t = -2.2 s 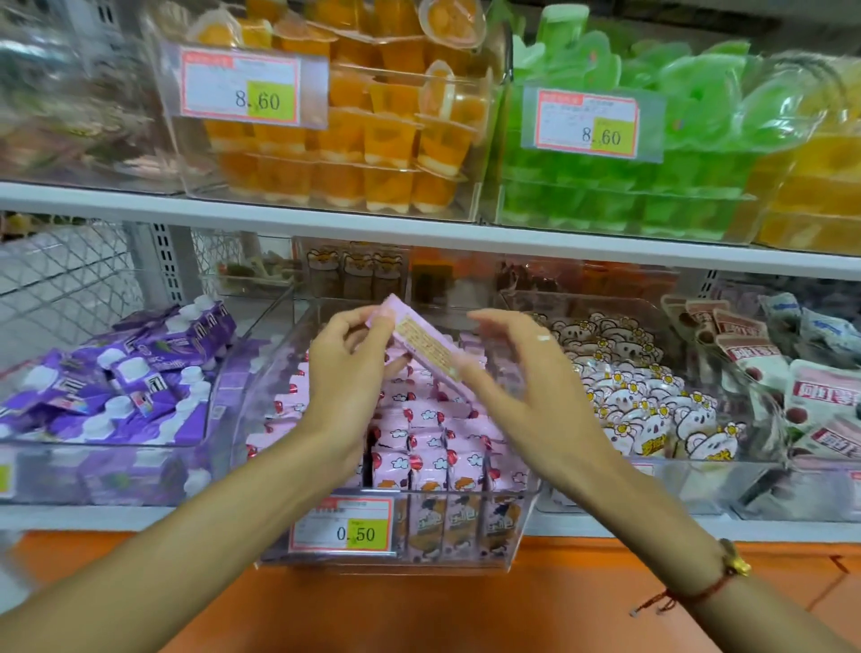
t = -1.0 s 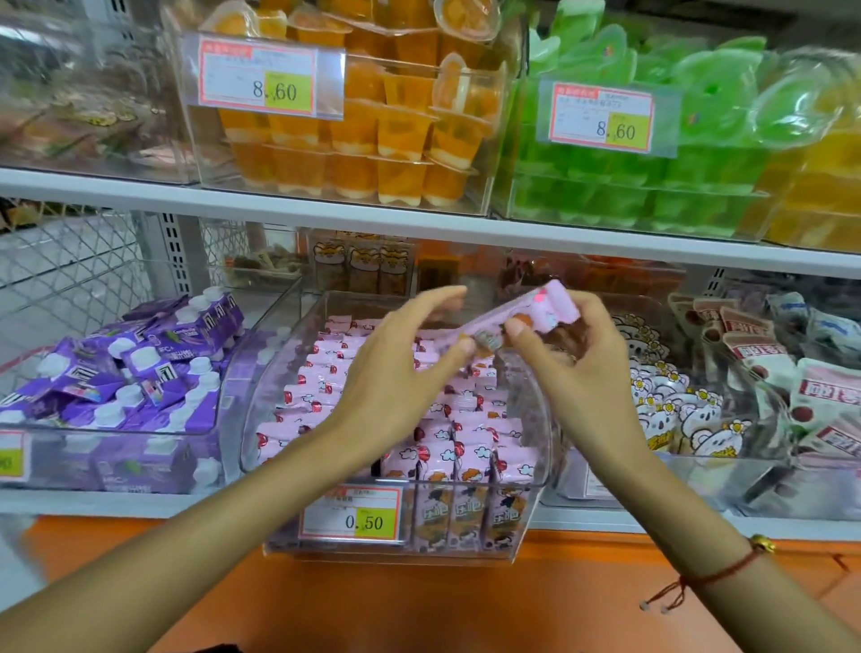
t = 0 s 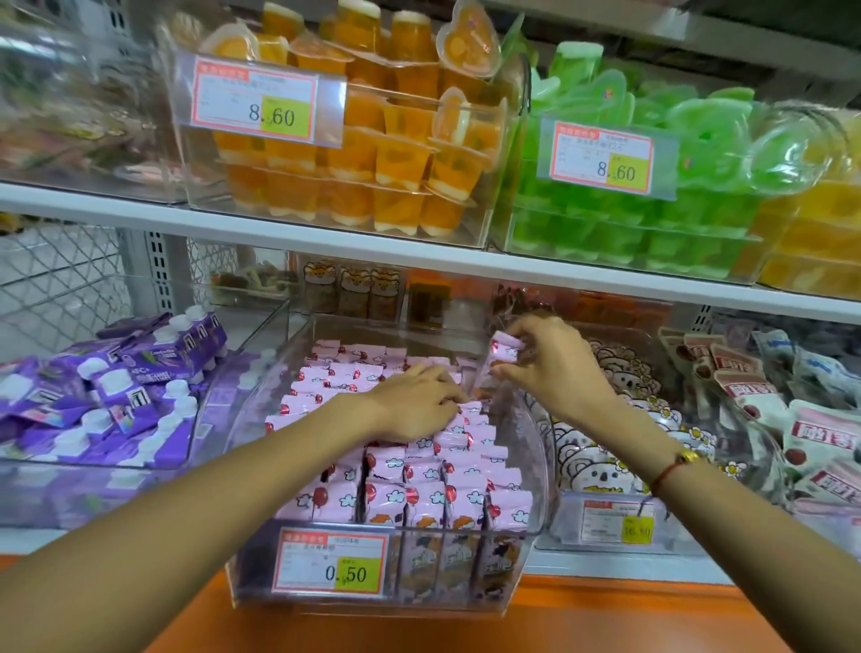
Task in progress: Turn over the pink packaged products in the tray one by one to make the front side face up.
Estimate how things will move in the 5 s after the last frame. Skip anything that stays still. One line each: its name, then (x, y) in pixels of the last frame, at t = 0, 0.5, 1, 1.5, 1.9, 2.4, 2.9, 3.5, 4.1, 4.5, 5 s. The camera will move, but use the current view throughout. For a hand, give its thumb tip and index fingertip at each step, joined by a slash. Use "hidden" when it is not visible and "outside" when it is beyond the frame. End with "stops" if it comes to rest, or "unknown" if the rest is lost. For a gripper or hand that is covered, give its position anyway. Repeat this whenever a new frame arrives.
pink snack packet: (495, 364) (467, 379) hidden hidden hidden hidden hidden hidden hidden hidden hidden
pink snack packet: hidden hidden hidden hidden (447, 343) (470, 375) (474, 361) (549, 355) (535, 350) (482, 345) (465, 370)
left hand: (458, 398)/(471, 392) (453, 387)/(460, 369) (467, 365)/(462, 378) (463, 357)/(462, 361) (415, 315)/(420, 308) (413, 332)/(428, 342) (462, 372)/(457, 354) (445, 342)/(453, 337) (461, 373)/(471, 380) (457, 390)/(470, 386) (445, 374)/(460, 365)
right hand: (491, 367)/(504, 338) (478, 384)/(469, 388) (512, 391)/(501, 389) (521, 396)/(501, 408) (509, 384)/(505, 356) (468, 368)/(461, 348) (487, 366)/(526, 303) (537, 370)/(553, 348) (526, 352)/(550, 346) (483, 349)/(498, 317) (475, 367)/(462, 361)

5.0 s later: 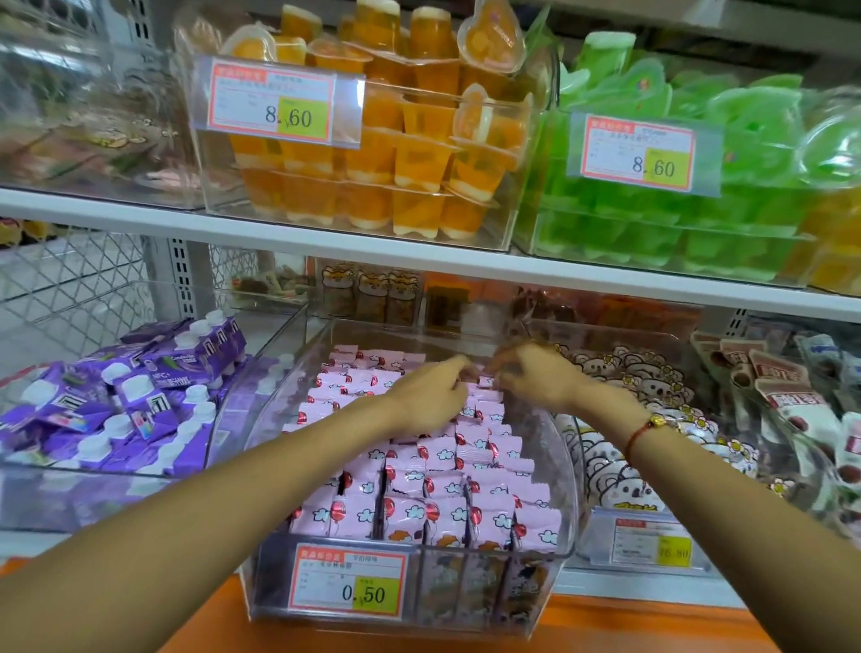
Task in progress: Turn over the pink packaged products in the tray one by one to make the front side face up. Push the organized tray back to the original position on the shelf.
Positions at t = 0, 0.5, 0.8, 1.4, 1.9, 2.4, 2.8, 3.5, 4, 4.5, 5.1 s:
pink snack packet: hidden hidden hidden (463, 338) (468, 382) (457, 390) (519, 365) (540, 329) (490, 367) hidden hidden
left hand: (465, 382)/(480, 373) (479, 380)/(489, 374) (475, 356)/(478, 351) (432, 312)/(431, 314) (404, 343)/(423, 346) (427, 351)/(417, 340) (486, 358)/(475, 317) (502, 381)/(505, 374) (472, 376)/(486, 368) (495, 380)/(496, 381) (289, 409)/(271, 379)
right hand: (497, 374)/(483, 368) (542, 398)/(535, 384) (543, 404)/(553, 406) (540, 401)/(549, 389) (464, 410)/(477, 356) (517, 372)/(463, 387) (513, 387)/(528, 340) (540, 339)/(573, 301) (497, 360)/(485, 344) (547, 406)/(537, 403) (539, 424)/(553, 424)

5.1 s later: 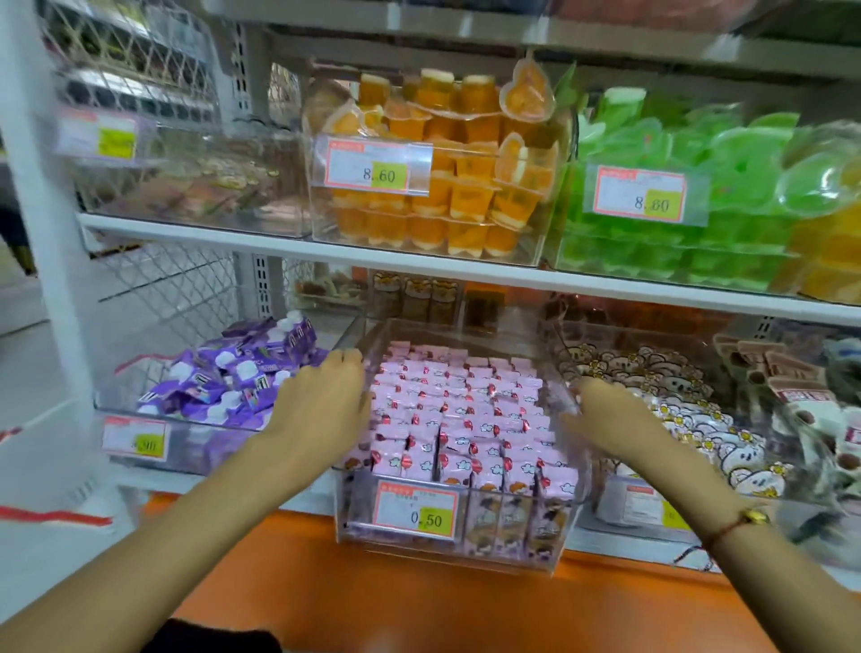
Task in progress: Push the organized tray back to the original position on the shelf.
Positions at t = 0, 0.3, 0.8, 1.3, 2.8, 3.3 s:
clear plastic tray of pink snacks: (460, 444) (458, 441) (466, 404) (462, 411) (455, 413) (455, 413)
left hand: (367, 385)/(352, 362) (349, 392)/(344, 415) (361, 334)/(359, 369) (367, 349)/(368, 368) (456, 448)/(468, 410) (455, 383)/(447, 351)
right hand: (562, 406)/(575, 406) (565, 408)/(573, 415) (576, 374)/(568, 385) (560, 381)/(563, 397) (539, 483)/(547, 441) (483, 387)/(493, 361)

